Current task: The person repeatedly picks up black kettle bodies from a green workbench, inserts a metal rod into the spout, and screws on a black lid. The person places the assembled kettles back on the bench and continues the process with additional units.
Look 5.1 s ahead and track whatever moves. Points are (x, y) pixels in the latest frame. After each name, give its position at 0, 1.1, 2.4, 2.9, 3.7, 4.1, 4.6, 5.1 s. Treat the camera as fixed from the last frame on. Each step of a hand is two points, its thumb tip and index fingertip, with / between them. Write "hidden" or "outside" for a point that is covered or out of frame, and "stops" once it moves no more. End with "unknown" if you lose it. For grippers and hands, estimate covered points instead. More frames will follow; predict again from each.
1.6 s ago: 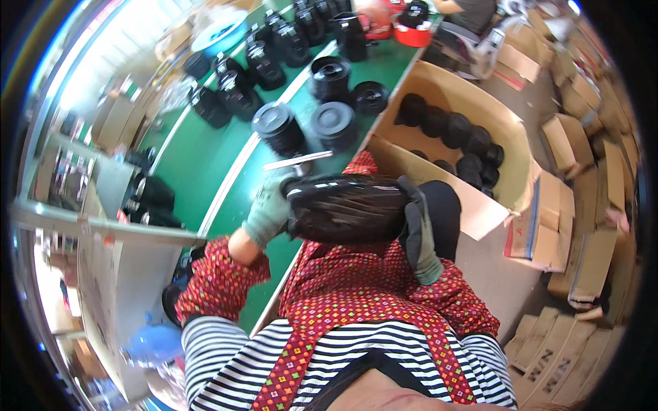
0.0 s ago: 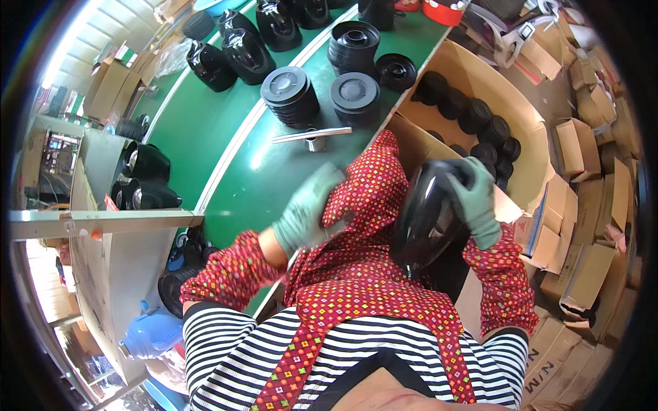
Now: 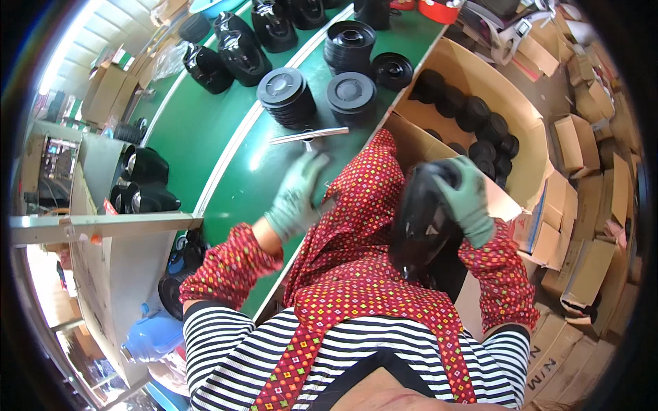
glossy black kettle: (424, 218) (418, 197) (417, 182) (407, 195) (406, 175) (237, 132) (232, 85) (225, 88)
metal T-handle wrench: (308, 137) (437, 128) (412, 174) (411, 167) (302, 179) stops
left hand: (331, 196)/(326, 156) (421, 153)/(443, 118) (398, 162)/(403, 153) (401, 159)/(409, 149) (328, 216)/(309, 168) (232, 168)/(238, 163) (233, 90)/(222, 102) (155, 154)/(142, 160)
right hand: (431, 178)/(435, 167) (402, 148)/(395, 131) (410, 180)/(420, 150) (422, 180)/(426, 143) (459, 132)/(449, 137) (350, 151)/(349, 135) (344, 193)/(342, 166) (335, 197)/(330, 171)

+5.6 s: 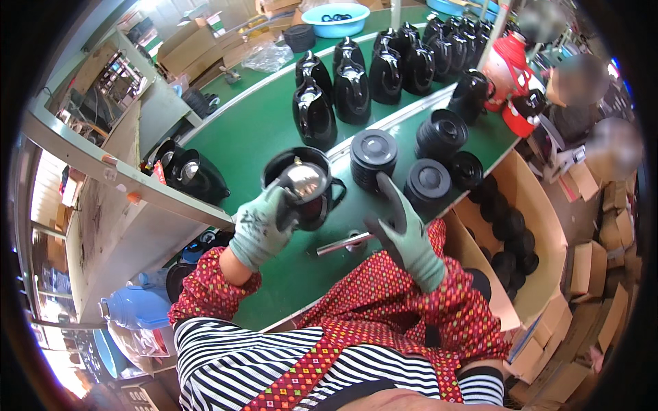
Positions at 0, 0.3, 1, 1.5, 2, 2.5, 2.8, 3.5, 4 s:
glossy black kettle: (301, 189) (385, 238) (370, 262) (361, 247) (410, 270) (431, 277) (427, 278) (436, 288) (439, 297)
round black base lid: (428, 179) (428, 179) (428, 179) (433, 190) (468, 278) (482, 286) (480, 293) (499, 319) (473, 315)
left hand: (289, 216)/(288, 197) (354, 280)/(373, 261) (368, 260)/(390, 247) (358, 260)/(375, 242) (392, 282)/(405, 256) (395, 252)/(395, 231) (396, 278)/(399, 240) (385, 274)/(395, 234) (422, 271)/(433, 245)
right hand: (365, 222)/(384, 177) (401, 237)/(390, 224) (412, 226)/(403, 201) (413, 203)/(431, 166) (452, 307)/(470, 246) (498, 261)/(470, 232) (462, 294)/(481, 248) (478, 341)/(510, 284) (488, 288)/(464, 261)

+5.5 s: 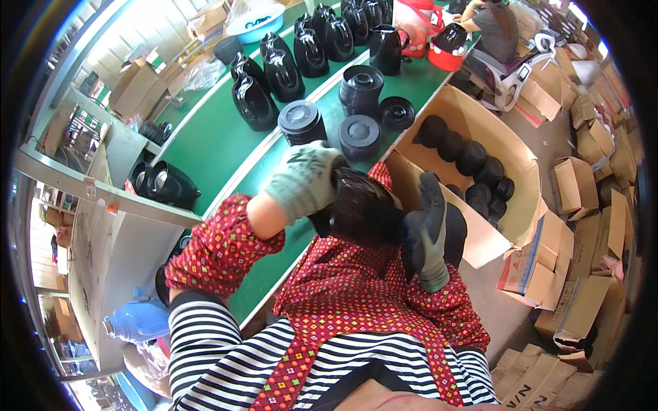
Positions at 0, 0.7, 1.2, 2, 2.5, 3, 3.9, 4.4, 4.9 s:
glossy black kettle: (360, 209) (378, 218) (388, 213) (396, 234) (410, 224) (389, 205) (396, 216) stops
metal T-handle wrench: (304, 198) (304, 198) (304, 198) (318, 191) (416, 149) (407, 185) (402, 185) (400, 185) (410, 191)
round black base lid: hidden hidden hidden (400, 211) (407, 211) (387, 202) (394, 211) (397, 216) (397, 215)
left hand: (339, 182)/(338, 164) (351, 251)/(373, 222) (381, 257)/(372, 213) (304, 212)/(306, 187) (393, 165)/(405, 145) (458, 236)/(470, 211) (436, 204)/(441, 160) (376, 203)/(392, 173) (386, 199)/(397, 189)
right hand: (390, 232)/(401, 179) (376, 259)/(380, 226) (448, 210)/(426, 198) (416, 214)/(411, 202) (398, 182)/(393, 163) (395, 188)/(381, 182) (399, 204)/(391, 180) (391, 207)/(403, 183) (403, 198)/(422, 191)

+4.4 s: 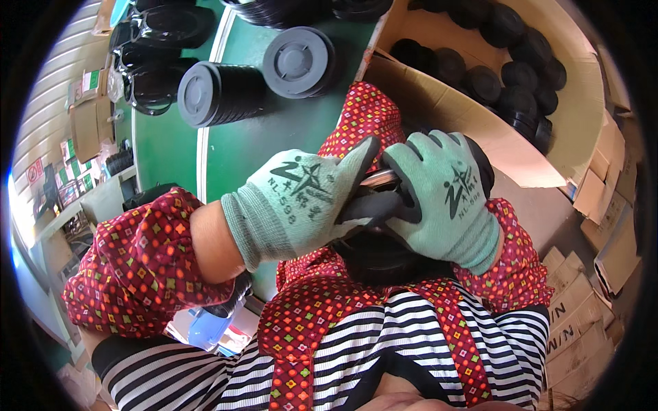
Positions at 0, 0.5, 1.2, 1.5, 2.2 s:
glossy black kettle: (382, 255) (387, 227) (383, 246) (315, 193) (155, 80)
metal T-handle wrench: (378, 181) (407, 169) (293, 159) (272, 186) (272, 186)
round black base lid: (378, 238) (387, 215) (392, 209) hidden hidden
left hand: (342, 217)/(369, 139) (372, 169)/(389, 144) (286, 182)/(275, 171) (306, 267)/(270, 223) (158, 82)/(163, 83)
right hand: (372, 213)/(391, 158) (390, 195)/(428, 167) (402, 233)/(417, 199) (388, 105)/(335, 107) (326, 191)/(309, 173)

